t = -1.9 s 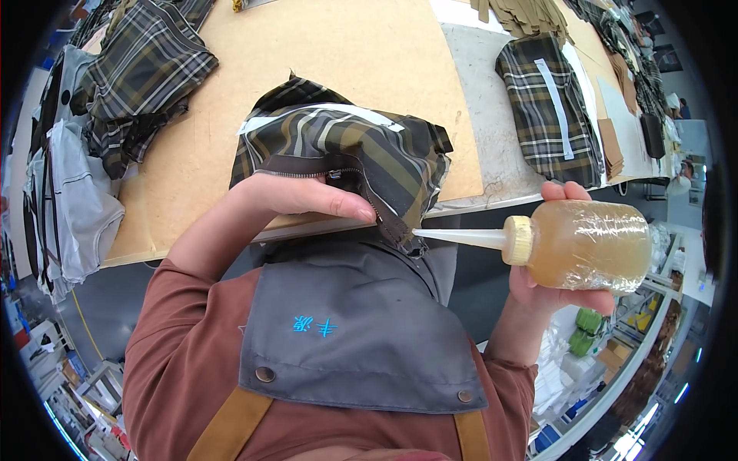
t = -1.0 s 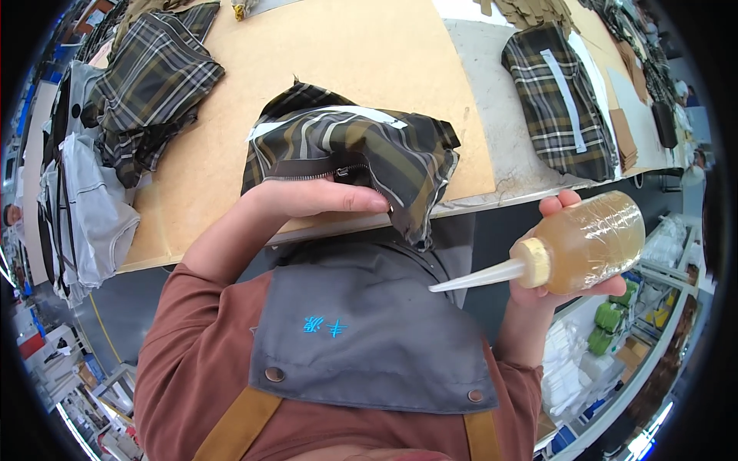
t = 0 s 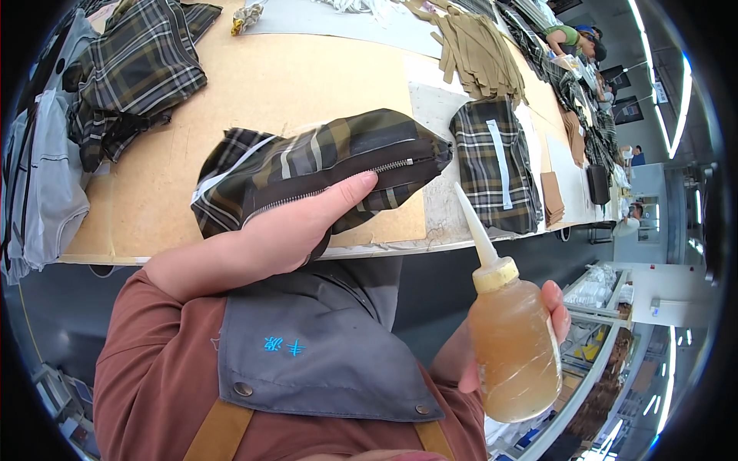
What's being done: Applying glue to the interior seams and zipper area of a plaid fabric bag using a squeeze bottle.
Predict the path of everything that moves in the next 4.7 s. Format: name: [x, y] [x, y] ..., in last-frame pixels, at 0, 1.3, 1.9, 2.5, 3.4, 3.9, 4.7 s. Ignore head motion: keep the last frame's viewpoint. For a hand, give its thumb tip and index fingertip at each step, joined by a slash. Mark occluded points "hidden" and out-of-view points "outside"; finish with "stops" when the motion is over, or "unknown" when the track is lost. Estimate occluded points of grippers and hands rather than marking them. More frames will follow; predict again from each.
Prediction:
plaid zippered fabric bag: [317, 167] [319, 179] [348, 212] [343, 224] [343, 230] [304, 170] [298, 171]
squeeze bottle of amber glue: [511, 340] [520, 324] [525, 301] [521, 294] [519, 290] [542, 252] [555, 236]
left hand: [361, 181]/[384, 177] [351, 198]/[370, 186] [351, 190]/[378, 190] [330, 198]/[361, 198] [333, 203]/[363, 204] [344, 188]/[368, 177] [340, 212]/[343, 220]
right hand: [483, 381]/[557, 346] [486, 365]/[568, 308] [510, 376]/[557, 275] [499, 353]/[560, 271] [492, 378]/[554, 274] [559, 305]/[560, 219] [579, 321]/[572, 185]

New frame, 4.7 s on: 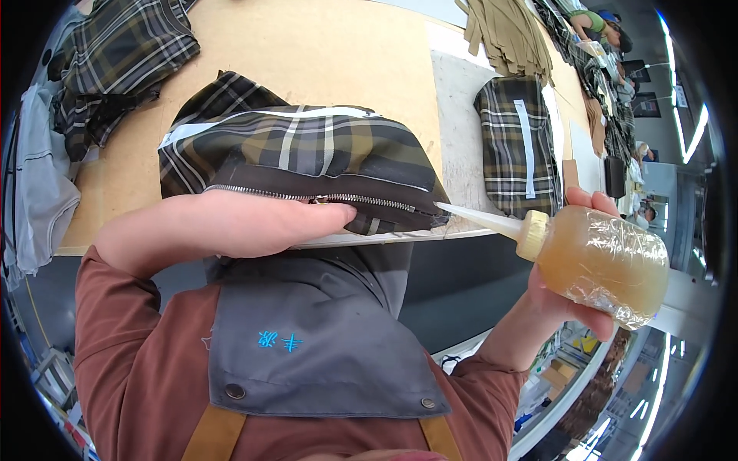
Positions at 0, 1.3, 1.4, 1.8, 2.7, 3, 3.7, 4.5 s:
plaid zippered fabric bag: [302, 156] [313, 160] [317, 160] [322, 161] [358, 171] stops
squeeze bottle of amber glue: [594, 260] [586, 271] [581, 273] [572, 290] [562, 244] [564, 266] [542, 274] [541, 305]
left hand: [353, 210]/[356, 214] [354, 206]/[361, 210] [358, 203]/[368, 207] [363, 204]/[366, 211] [371, 123]/[421, 135] [364, 119]/[419, 132] [365, 127]/[412, 136] [368, 130]/[412, 136]
right hand: [600, 355]/[621, 207] [589, 359]/[606, 214] [585, 363]/[607, 219] [563, 368]/[590, 232] [580, 311]/[574, 197] [569, 330]/[583, 218] [529, 354]/[570, 228] [502, 374]/[577, 270]

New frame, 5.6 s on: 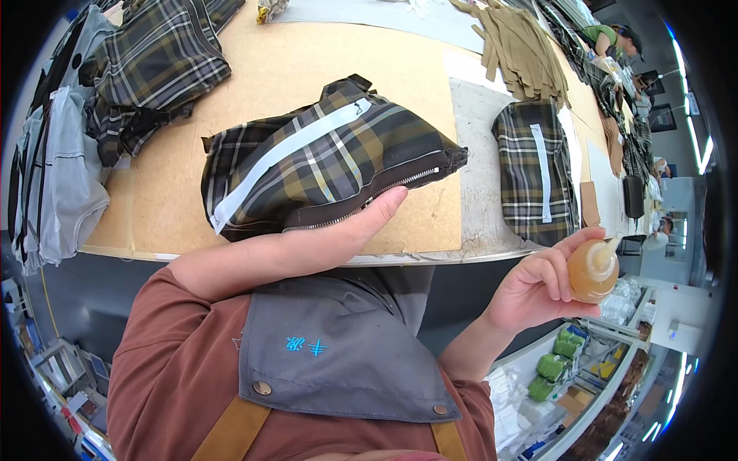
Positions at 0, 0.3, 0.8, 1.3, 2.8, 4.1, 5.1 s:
plaid zippered fabric bag: [323, 161] [326, 165] [326, 163] [323, 165] [326, 161] [341, 162] [338, 163]
squeeze bottle of amber glue: [594, 270] [555, 264] [540, 266] [516, 262] [562, 245] [557, 236] [529, 272]
left hand: [354, 167]/[402, 172] [358, 194]/[395, 188] [375, 174]/[410, 187] [369, 174]/[405, 189] [380, 185]/[409, 199] [388, 215]/[393, 205] [385, 197]/[391, 206]
right hand: [600, 316]/[595, 226] [577, 316]/[565, 220] [542, 316]/[555, 221] [518, 318]/[531, 215] [583, 296]/[561, 209] [576, 271]/[553, 202] [526, 327]/[548, 230]

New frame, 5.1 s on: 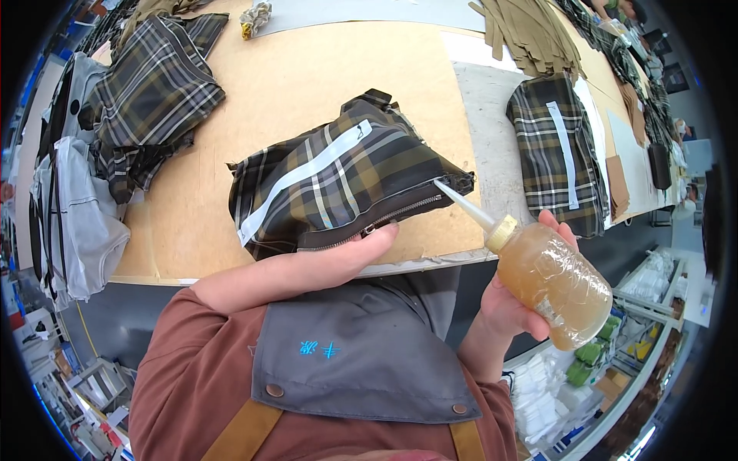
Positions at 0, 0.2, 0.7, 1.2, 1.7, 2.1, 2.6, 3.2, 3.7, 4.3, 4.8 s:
plaid zippered fabric bag: [337, 179] [337, 179] [337, 180] [340, 181] [337, 187] [338, 186] [338, 187] [358, 203] [366, 216] stops
squeeze bottle of amber glue: [550, 280] [539, 282] [526, 305] [597, 262] [565, 292] [544, 320] [539, 327] [592, 252] [588, 288] [574, 296] [542, 305]
left hand: [388, 210]/[400, 215] [389, 216]/[404, 220] [376, 208]/[392, 218] [394, 230]/[397, 217] [385, 233]/[390, 216] [386, 233]/[392, 218] [388, 230]/[398, 223] [349, 159]/[413, 156] [360, 160]/[425, 162] [368, 161]/[428, 165] [372, 164]/[425, 169]
right hand: [544, 345]/[571, 228] [530, 359]/[564, 232] [460, 363]/[554, 253] [615, 306]/[599, 224] [566, 347]/[586, 241] [478, 370]/[581, 278] [490, 382]/[579, 288] [612, 304]/[592, 214] [593, 362]/[603, 237] [569, 365]/[594, 239] [535, 384]/[573, 248]

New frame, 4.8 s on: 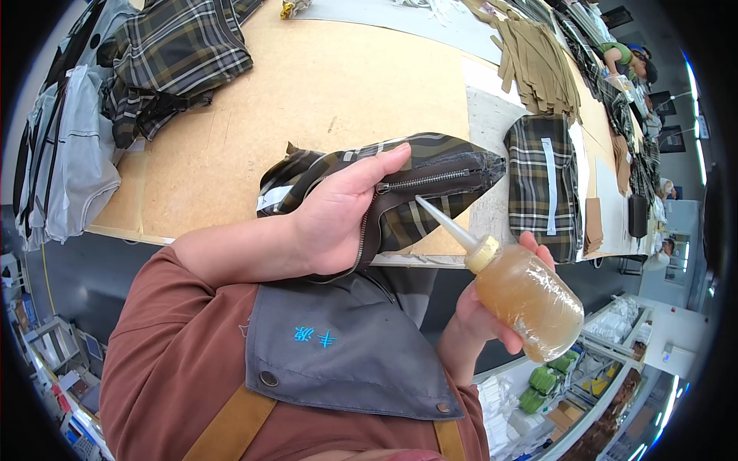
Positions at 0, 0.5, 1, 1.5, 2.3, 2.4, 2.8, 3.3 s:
plaid zippered fabric bag: [386, 196] [387, 192] [391, 153] [354, 132] [344, 167] [347, 175] [339, 189] [336, 192]
squeeze bottle of amber glue: [525, 296] [547, 300] [554, 258] [548, 255] [479, 209] [482, 211] [485, 214] [571, 259]
left hand: [399, 150]/[441, 164] [398, 145]/[444, 161] [315, 70]/[418, 102] [289, 81]/[394, 91] [314, 108]/[388, 125] [324, 114]/[387, 136] [331, 146]/[381, 157] [356, 155]/[393, 169]
right hand: [519, 365]/[553, 253] [540, 355]/[572, 265] [574, 289]/[558, 226] [566, 278]/[547, 222] [501, 222]/[473, 192] [503, 222]/[476, 192] [507, 225]/[475, 193] [586, 304]/[571, 212]

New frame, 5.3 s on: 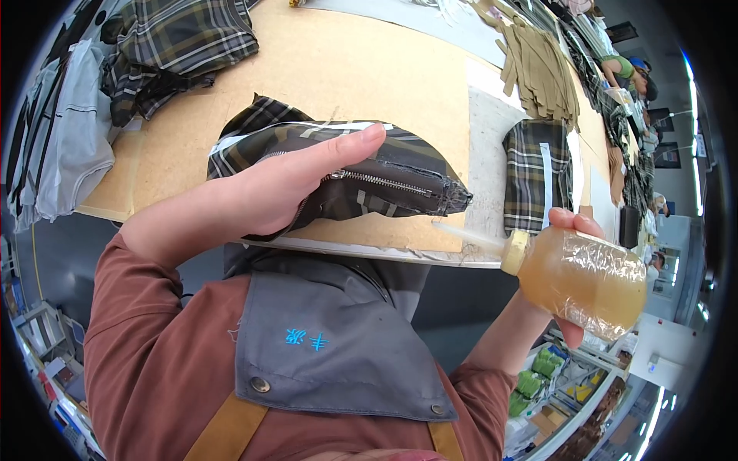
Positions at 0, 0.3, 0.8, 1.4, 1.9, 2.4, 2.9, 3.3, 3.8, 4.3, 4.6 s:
plaid zippered fabric bag: [340, 173] [341, 175] [341, 163] [339, 147] [301, 92] [325, 49] [295, 101] [307, 107] [326, 136] [322, 144] [312, 163]
squeeze bottle of amber glue: [577, 277] [587, 275] [580, 280] [576, 244] [490, 200] [499, 200] stops
right hand: [569, 367]/[604, 231] [580, 351]/[607, 217] [562, 366]/[605, 230] [585, 295]/[571, 198] [495, 206]/[459, 182] [301, 227]/[318, 173] [360, 170]/[362, 168] [386, 175]/[391, 163] [397, 192]/[407, 172] [402, 202]/[400, 182] [459, 213]/[455, 173]

